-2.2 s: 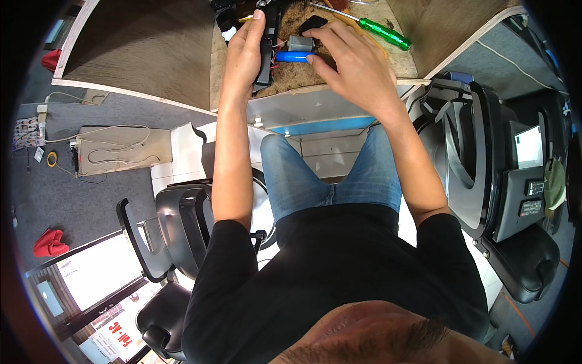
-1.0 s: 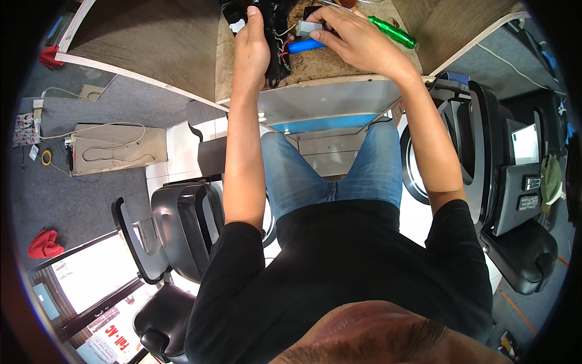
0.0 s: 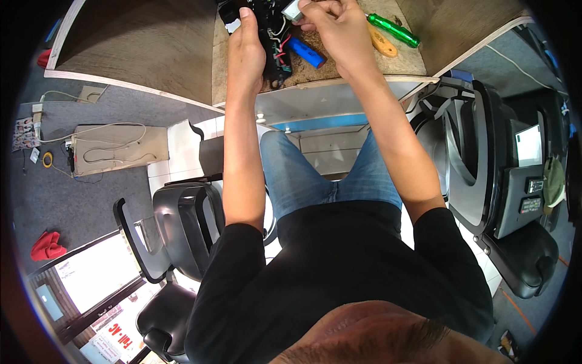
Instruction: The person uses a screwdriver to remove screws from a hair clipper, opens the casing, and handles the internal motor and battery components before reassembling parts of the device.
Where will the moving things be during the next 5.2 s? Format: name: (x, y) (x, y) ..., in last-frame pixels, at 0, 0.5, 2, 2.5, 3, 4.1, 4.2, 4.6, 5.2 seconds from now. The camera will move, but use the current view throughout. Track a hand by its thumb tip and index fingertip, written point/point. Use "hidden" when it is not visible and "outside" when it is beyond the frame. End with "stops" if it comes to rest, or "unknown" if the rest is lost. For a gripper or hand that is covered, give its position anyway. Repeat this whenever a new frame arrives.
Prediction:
silver electric motor: (293, 10) (289, 11) (280, 14) stops
right hand: (302, 11)/outside (291, 17)/outside (284, 19)/(288, 3) (283, 16)/(289, 0) (280, 22)/(280, 3) (296, 10)/(299, 11) (309, 15)/(311, 16) (304, 68)/(312, 42) (311, 63)/(319, 48)

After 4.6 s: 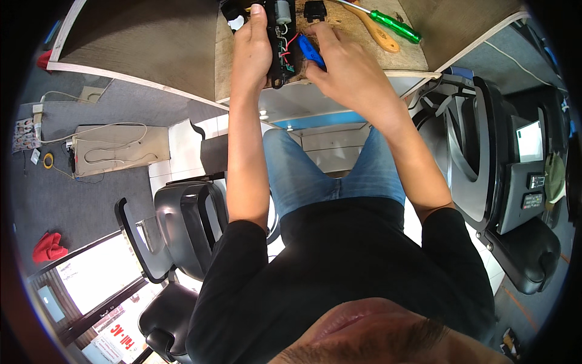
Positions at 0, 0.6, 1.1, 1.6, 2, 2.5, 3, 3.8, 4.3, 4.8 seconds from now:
blue cylindrical battery: (311, 52) (310, 45) (292, 41) (290, 43) (292, 42) (293, 38) (293, 38) (287, 46) (285, 45) (292, 39)
right hand: (307, 64)/(314, 39) (314, 58)/(321, 45) (287, 58)/(299, 34) (293, 55)/(297, 31) (290, 51)/(301, 28) (290, 45)/(306, 25) (290, 43)/(304, 25) (287, 40)/(293, 32) (283, 41)/(291, 32) (299, 33)/(304, 24)

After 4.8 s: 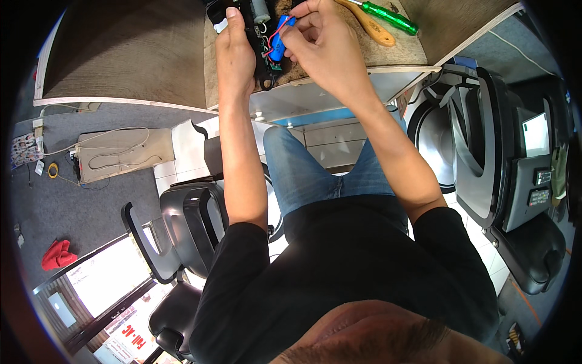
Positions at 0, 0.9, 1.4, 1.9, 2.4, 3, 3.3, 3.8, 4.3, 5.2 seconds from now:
black hair clipper body: (262, 44) (259, 45) (257, 48) (257, 47) (252, 50) (250, 50) (248, 51) (250, 50) (261, 50) (261, 49)
blue cylindrical battery: (280, 38) (274, 39) (270, 47) (270, 48) (263, 47) (262, 48) (259, 50) (260, 46) (274, 54) (276, 55)
right hand: (287, 31)/(292, 21) (273, 36)/(287, 22) (269, 37)/(280, 30) (269, 41)/(272, 28) (270, 66)/(261, 34) (262, 68)/(263, 35) (267, 70)/(257, 35) (264, 67)/(262, 32) (275, 43)/(269, 28) (284, 21)/(276, 1)

